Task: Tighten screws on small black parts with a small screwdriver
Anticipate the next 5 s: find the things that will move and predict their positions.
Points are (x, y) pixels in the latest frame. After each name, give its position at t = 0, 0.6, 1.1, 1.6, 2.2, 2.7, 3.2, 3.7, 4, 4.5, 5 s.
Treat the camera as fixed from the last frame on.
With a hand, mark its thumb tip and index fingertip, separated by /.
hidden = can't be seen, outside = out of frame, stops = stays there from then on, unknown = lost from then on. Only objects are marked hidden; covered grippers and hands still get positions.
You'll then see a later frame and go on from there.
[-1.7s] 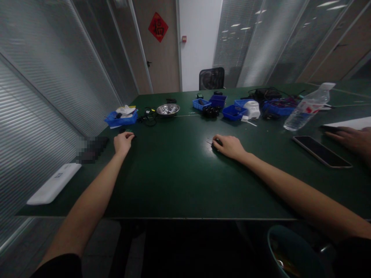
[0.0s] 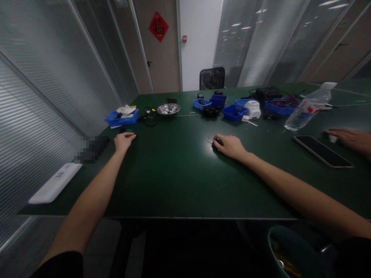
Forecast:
small black screwdriver: (216, 144) (216, 144) (216, 144) (216, 144) (208, 153) (202, 167) (202, 166) (201, 165) (200, 167) (199, 166) (199, 164)
small black plastic part: (133, 137) (133, 137) (133, 137) (135, 135) (186, 163) (184, 164) stops
left hand: (136, 136)/(133, 135) (137, 137)/(134, 136) (137, 137)/(134, 137) (140, 136)/(137, 133) (189, 168)/(190, 160) (189, 171)/(190, 164) stops
right hand: (214, 142)/(214, 141) (214, 142)/(215, 141) (214, 142)/(215, 141) (213, 142)/(214, 141) (206, 155)/(204, 154) (201, 171)/(198, 171) (201, 169)/(198, 169) (200, 168)/(198, 169) (198, 169)/(196, 169) (195, 169)/(194, 168) (196, 166)/(194, 166)

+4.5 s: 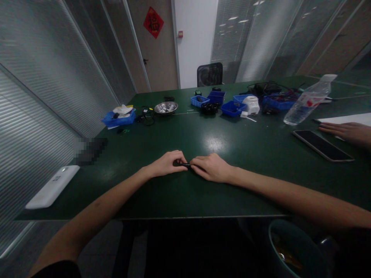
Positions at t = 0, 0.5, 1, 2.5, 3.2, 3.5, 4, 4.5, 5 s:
small black plastic part: (182, 164) (181, 164) (171, 166) (123, 140) stops
left hand: (188, 170)/(187, 166) (187, 170)/(187, 166) (173, 173)/(177, 170) (115, 140)/(114, 141) (125, 137)/(124, 135) (126, 138)/(125, 136) (125, 140)/(123, 138) stops

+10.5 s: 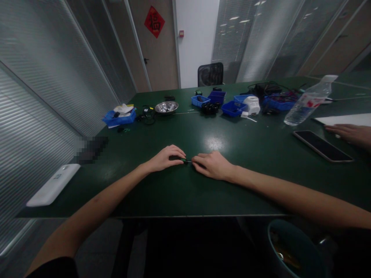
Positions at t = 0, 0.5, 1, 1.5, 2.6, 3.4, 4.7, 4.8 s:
small black plastic part: hidden (179, 159) (179, 159) (179, 159) (178, 160) (180, 160) (170, 154) (170, 154)
tiny green circuit board: hidden (184, 161) (185, 161) (184, 161) (183, 161) (185, 162) (172, 165) (172, 165)
right hand: (195, 165)/(194, 164) (195, 165)/(194, 164) (194, 165)/(193, 165) (194, 165)/(193, 165) (195, 165)/(194, 165) (192, 166)/(191, 165) (196, 157)/(195, 156) (196, 157)/(195, 156)

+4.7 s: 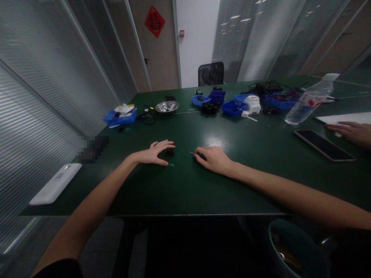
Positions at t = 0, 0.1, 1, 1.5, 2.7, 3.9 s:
small black plastic part: (170, 153) (170, 153) (168, 155) (168, 156) (123, 140) (123, 140)
left hand: (168, 166)/(176, 148) (168, 169)/(176, 145) (172, 165)/(174, 158) (172, 162)/(173, 162) unknown

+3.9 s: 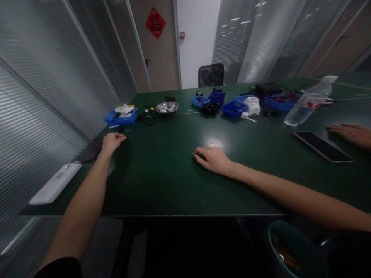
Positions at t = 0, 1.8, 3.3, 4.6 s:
small black plastic part: (123, 140) (123, 140) (124, 138) (179, 158)

